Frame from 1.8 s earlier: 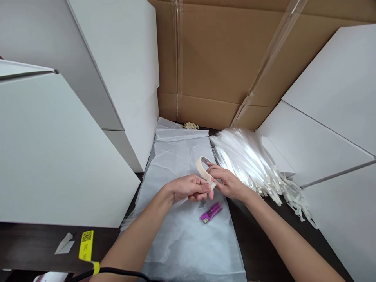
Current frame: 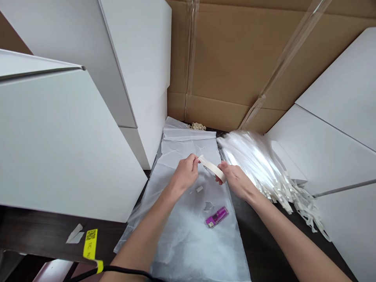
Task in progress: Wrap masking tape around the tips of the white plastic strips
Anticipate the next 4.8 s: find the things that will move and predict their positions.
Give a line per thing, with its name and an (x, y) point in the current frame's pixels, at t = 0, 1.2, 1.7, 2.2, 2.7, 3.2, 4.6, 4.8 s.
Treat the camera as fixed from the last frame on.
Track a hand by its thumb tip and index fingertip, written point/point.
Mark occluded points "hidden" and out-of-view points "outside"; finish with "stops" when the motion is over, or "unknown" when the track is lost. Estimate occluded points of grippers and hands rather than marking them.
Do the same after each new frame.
roll of masking tape: (212, 169) (209, 164) (212, 167) (221, 172) (217, 165) (208, 166) hidden (244, 190)
small bunch of white plastic strips: (189, 169) (188, 181) (188, 197) (195, 186) (191, 175) (192, 175) (224, 165) (204, 170)
left hand: (198, 160)/(200, 166) (207, 161)/(202, 171) (222, 183)/(218, 196) (218, 185)/(215, 188) (199, 164)/(201, 165) (201, 164)/(202, 168) (253, 159)/(228, 170) (218, 156)/(205, 169)
right hand: (220, 161)/(219, 183) (206, 163)/(210, 176) (219, 179)/(210, 177) (230, 178)/(209, 182) (231, 163)/(218, 183) (204, 166)/(206, 176) (214, 170)/(214, 181) (231, 198)/(233, 207)

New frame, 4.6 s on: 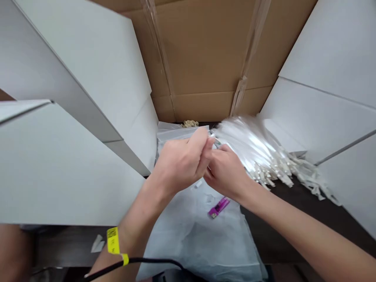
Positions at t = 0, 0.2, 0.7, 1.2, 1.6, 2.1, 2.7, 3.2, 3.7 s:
roll of masking tape: hidden (231, 171) (234, 184) stops
small bunch of white plastic strips: (191, 155) (183, 163) (193, 175) (188, 187) (184, 204) (189, 197) (185, 179) (176, 150) (178, 169)
left hand: (213, 143)/(198, 158) (193, 147)/(185, 162) (206, 160)/(200, 174) (215, 169)/(209, 188) (227, 198)/(219, 216) (226, 190)/(216, 195) (213, 169)/(210, 177) (215, 142)/(216, 149) (201, 163)/(204, 163)
right hand: (196, 160)/(199, 171) (222, 182)/(227, 189) (207, 165)/(209, 168) (214, 172)/(215, 174) (223, 191)/(224, 187) (223, 186)/(227, 180) (215, 172)/(212, 172) (223, 144)/(223, 140) (210, 173)/(208, 158)

